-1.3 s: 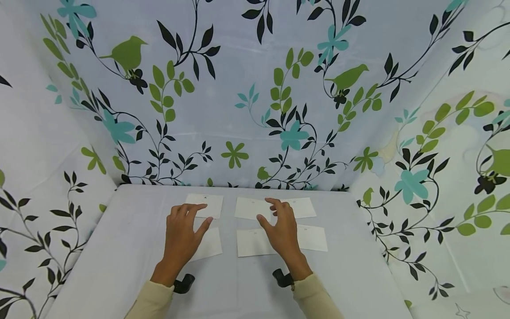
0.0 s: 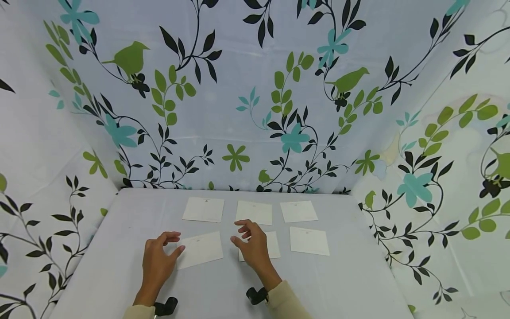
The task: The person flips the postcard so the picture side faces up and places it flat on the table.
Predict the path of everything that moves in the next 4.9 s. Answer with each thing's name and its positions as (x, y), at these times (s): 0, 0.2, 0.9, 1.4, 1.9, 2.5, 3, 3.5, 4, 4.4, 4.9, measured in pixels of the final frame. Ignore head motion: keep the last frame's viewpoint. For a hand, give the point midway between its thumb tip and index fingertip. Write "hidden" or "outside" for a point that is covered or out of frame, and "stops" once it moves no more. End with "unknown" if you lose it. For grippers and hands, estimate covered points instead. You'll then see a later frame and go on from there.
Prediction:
white postcard with dark green Chinese text: (200, 249) (200, 249) (201, 250) (201, 250) (200, 249) (200, 247) (199, 245) (199, 241) (199, 239) stops
right hand: (229, 229) (226, 232) (217, 243) (217, 242) (217, 242) (219, 241) (220, 241) (220, 238) stops

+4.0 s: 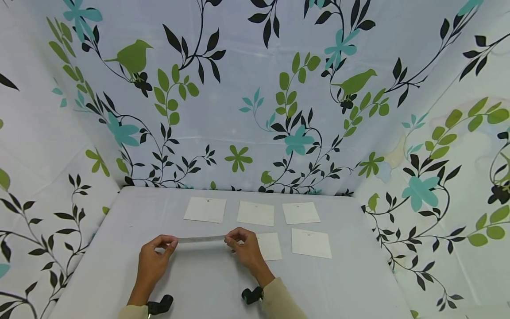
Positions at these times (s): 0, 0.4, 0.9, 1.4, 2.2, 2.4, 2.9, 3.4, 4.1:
right hand: (221, 238) (222, 237) (223, 236) (225, 236) (221, 244) (220, 245) (219, 248) (220, 248) (223, 244)

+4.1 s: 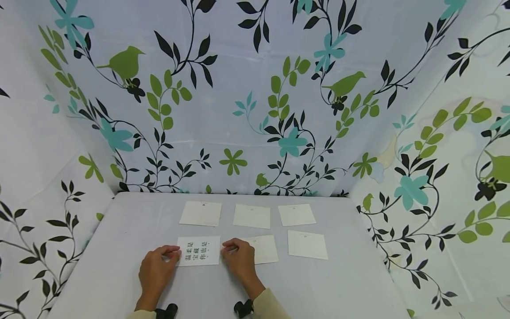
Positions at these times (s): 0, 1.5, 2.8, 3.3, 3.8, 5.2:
left hand: (175, 250) (208, 244) (227, 250) (231, 253) (235, 256) (234, 257)
right hand: (219, 247) (248, 245) (270, 244) (274, 248) stops

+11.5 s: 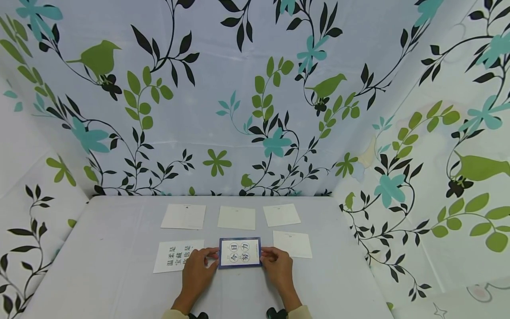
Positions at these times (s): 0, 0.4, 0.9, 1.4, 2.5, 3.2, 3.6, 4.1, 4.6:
left hand: (215, 255) (214, 256) (215, 254) (225, 248) (257, 243) (267, 240) (269, 241) (270, 244) (270, 246)
right hand: (257, 253) (257, 254) (258, 253) (267, 247) (287, 244) (296, 242) (301, 242) stops

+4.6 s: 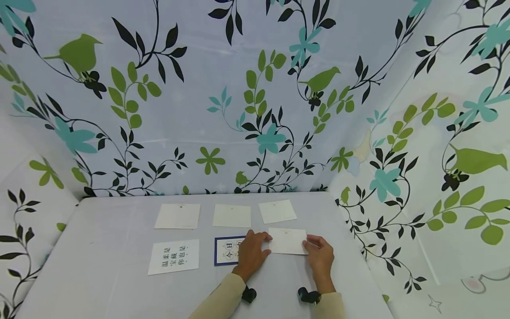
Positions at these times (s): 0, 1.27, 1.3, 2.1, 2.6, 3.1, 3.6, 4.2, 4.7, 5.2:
pale pink postcard with small text: (288, 241) (292, 247) (292, 247) (296, 247) (297, 246) (296, 245) (294, 243) stops
right hand: (301, 239) (307, 243) (307, 243) (313, 246) (312, 248) (310, 246) (310, 243) stops

